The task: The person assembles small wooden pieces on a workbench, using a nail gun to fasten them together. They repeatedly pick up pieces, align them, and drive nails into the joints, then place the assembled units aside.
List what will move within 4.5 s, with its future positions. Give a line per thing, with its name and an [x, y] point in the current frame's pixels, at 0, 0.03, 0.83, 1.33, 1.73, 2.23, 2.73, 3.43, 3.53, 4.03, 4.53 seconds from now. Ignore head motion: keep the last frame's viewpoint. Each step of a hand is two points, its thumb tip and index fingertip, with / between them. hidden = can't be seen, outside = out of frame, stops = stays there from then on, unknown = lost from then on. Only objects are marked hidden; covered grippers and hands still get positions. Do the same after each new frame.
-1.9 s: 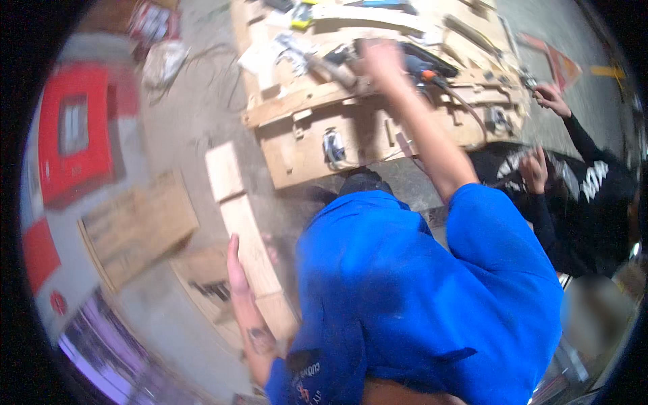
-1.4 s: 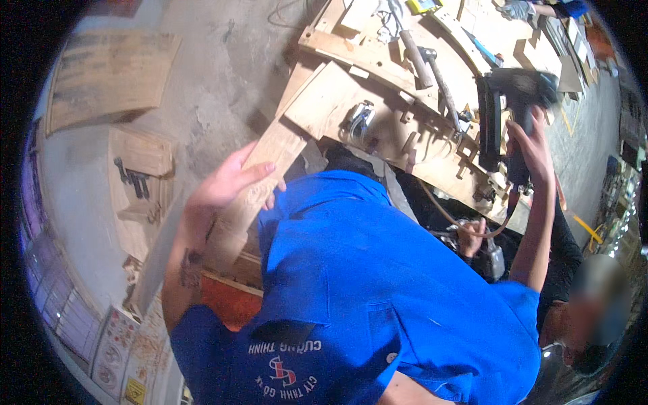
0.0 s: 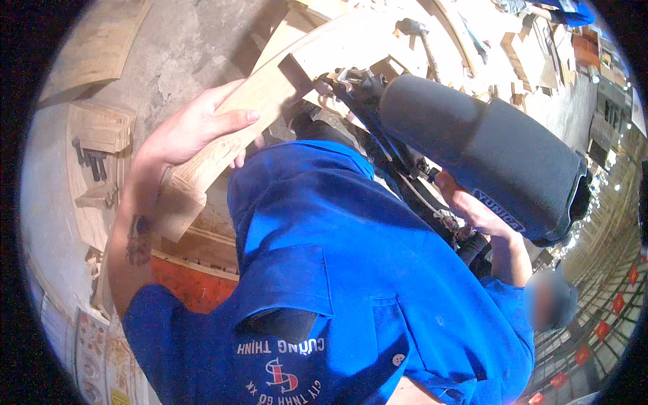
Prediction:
large blue-grey nail gun: [476, 157] [476, 159] [457, 149] [500, 130] [477, 91] [443, 54] stops
wooden rail with end blocks: [258, 106] [258, 108] [261, 118] [237, 104] [208, 124] [237, 118] [229, 75] outside outside outside outside
left hand: [260, 110]/[267, 101] [260, 110]/[266, 101] [264, 118]/[275, 105] [243, 100]/[247, 96] [219, 101]/[219, 101] [243, 108]/[240, 107] [251, 63]/[237, 56] outside outside [203, 127]/[191, 117] [108, 132]/[107, 147]
right hand: [433, 216]/[437, 181] [432, 218]/[437, 182] [447, 197]/[459, 165] [498, 133]/[503, 124] [478, 65]/[482, 62] [438, 48]/[437, 48] [426, 55]/[436, 44] [471, 58]/[480, 53] [481, 46]/[490, 39] [345, 76]/[335, 55] [229, 116]/[233, 107]

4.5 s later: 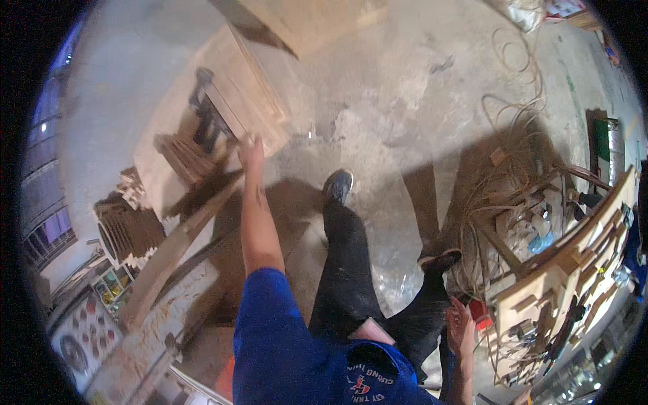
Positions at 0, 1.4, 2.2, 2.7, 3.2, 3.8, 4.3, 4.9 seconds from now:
wooden rail: [231, 106] [502, 314] [520, 294] stops
small wooden block: hidden hidden hidden [602, 285] [602, 285] [602, 285] [602, 285] [601, 268]
left hand: [259, 135]/[242, 146] [544, 309]/[540, 290] [534, 284]/[541, 259] [544, 291]/[549, 275] [533, 287]/[542, 264] [532, 291]/[541, 269] [531, 290]/[545, 266] [501, 301]/[512, 278]
right hand: [450, 313]/[452, 299] [547, 345]/[544, 335] [525, 320]/[521, 320] [527, 311]/[522, 311] [551, 371]/[552, 367] [551, 351]/[548, 346] [578, 340]/[580, 335] [595, 268]/[607, 273]

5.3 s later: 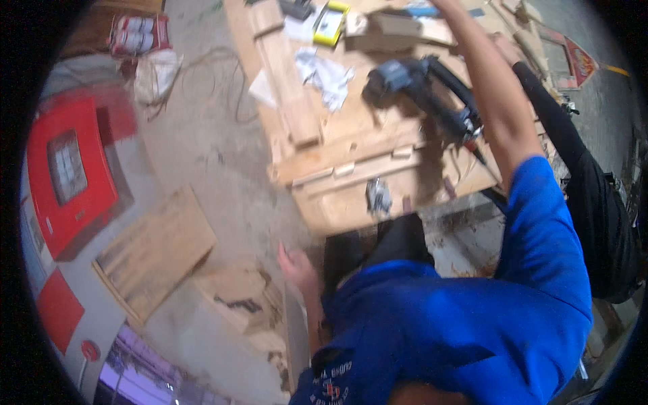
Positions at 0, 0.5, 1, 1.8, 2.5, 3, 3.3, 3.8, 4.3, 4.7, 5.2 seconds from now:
large blue-grey nail gun: [420, 91] [420, 91] [420, 91] [420, 91] [420, 91] [420, 91] [420, 91] [420, 91] [420, 91] [426, 92] [504, 132]
small wooden block: [373, 32] [344, 150] [356, 156] [386, 190] [419, 183] [427, 162] [424, 153] [426, 156] [427, 154] stops
small wooden block: [403, 30] [374, 126] [377, 137] stops
left hand: [297, 253]/[281, 244] [301, 198]/[284, 175] [374, 183]/[326, 130] [378, 237]/[382, 186] [418, 216]/[412, 170] [423, 180]/[422, 157] [421, 167]/[421, 151] [418, 165]/[420, 149] [418, 167]/[420, 148] [426, 167]/[427, 159] [428, 171]/[429, 166]
right hand: [367, 13]/outside [350, 165]/[359, 109] [395, 182]/[421, 128] [392, 221]/[399, 156] [436, 201]/[449, 175] [445, 166]/[447, 158] [436, 160]/[440, 151] [438, 160]/[444, 149] [445, 180]/[456, 162] [416, 88]/[428, 61] [508, 144]/[507, 139]

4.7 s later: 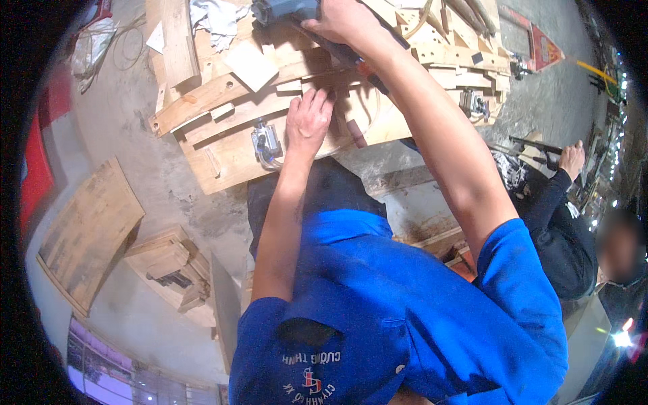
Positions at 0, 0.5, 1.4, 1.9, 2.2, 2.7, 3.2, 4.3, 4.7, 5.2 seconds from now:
large blue-grey nail gun: [319, 18] [418, 33] [374, 87] [381, 92] [369, 105] [368, 100] [385, 105] [373, 136] [348, 143] [350, 153]
small wooden block: [326, 87] [322, 89] [318, 97] [312, 99] stops
small wooden block: [251, 66] [251, 66] [251, 66] [251, 66] [251, 66] [251, 66] [251, 66] [219, 85] [197, 143] [198, 129]
left hand: [324, 108]/[326, 99] [328, 113]/[328, 106] [330, 124]/[327, 114] [325, 123]/[328, 95] [336, 150]/[333, 140] [323, 153]/[318, 133] [379, 142]/[340, 98] [246, 103]/[185, 82] [220, 137]/[176, 139] [220, 121]/[178, 127]
right hand: [309, 16]/outside [413, 59]/[416, 58] [360, 112]/[373, 105] [365, 117]/[392, 121] [356, 125]/[363, 137] [368, 137]/[375, 137] [375, 134]/[370, 105] [348, 161]/[351, 144] [319, 177]/[328, 151] [324, 184]/[334, 163]

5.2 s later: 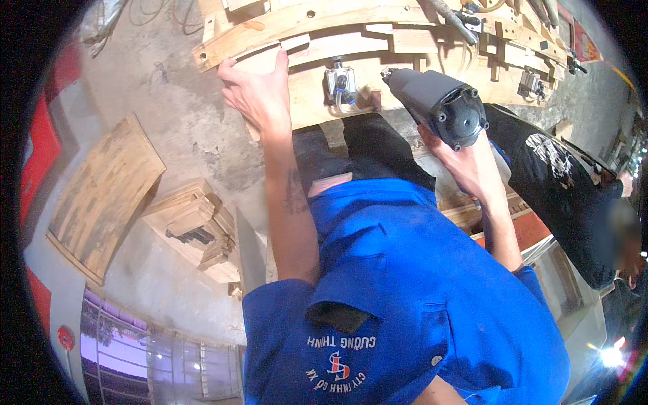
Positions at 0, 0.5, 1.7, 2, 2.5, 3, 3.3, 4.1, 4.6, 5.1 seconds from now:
large blue-grey nail gun: [437, 109] [420, 99] [316, 87] [324, 100] [318, 86] [295, 65] [298, 73] [279, 94] [547, 110] outside
small wooden block: [256, 63] [261, 64] [251, 76] [253, 75] [248, 69] [232, 70] [236, 74] [239, 77] [269, 66] [261, 66]
left hand: [285, 56]/[228, 62] [272, 82]/[250, 66] [264, 94]/[247, 74] [271, 87]/[250, 71] [267, 84]/[247, 67] [252, 81]/[236, 65] [257, 84]/[240, 67] [258, 91]/[245, 71] [474, 44]/[458, 11] [240, 62]/[220, 69]
right hand: [422, 138]/[429, 117] [397, 140]/[402, 110] [288, 118]/[306, 99] [301, 133]/[313, 107] [308, 130]/[304, 106] [269, 103]/[295, 83] [271, 108]/[303, 96] [287, 130]/[308, 101] [545, 114]/[549, 94] outside

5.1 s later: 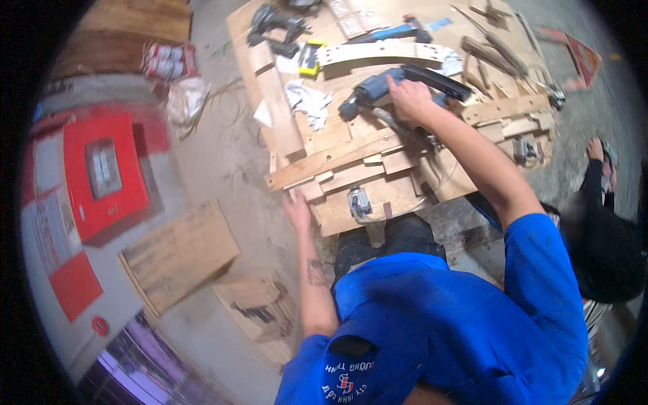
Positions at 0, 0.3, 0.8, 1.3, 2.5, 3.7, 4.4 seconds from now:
wooden rail: [352, 176] [352, 181] [340, 230] [261, 110] [266, 85] [268, 99] hidden
small wooden block: [399, 162] [399, 162] [371, 183] [245, 68] [254, 42] [254, 55] hidden
small wooden block: [307, 190] [308, 194] [301, 282] [271, 160] [277, 124] [286, 128] hidden
left hand: [294, 187]/[284, 189] [299, 187]/[302, 195] [300, 288]/[292, 272] [273, 135]/[254, 116] [286, 118]/[262, 100] [256, 116]/[254, 116] [257, 296]/[262, 303]
right hand: [399, 96]/[393, 78] [388, 166]/[384, 158] [335, 234]/[331, 230] [280, 135]/[285, 121] [405, 13]/[416, 10] [301, 81]/[305, 70] [313, 274]/[312, 265]

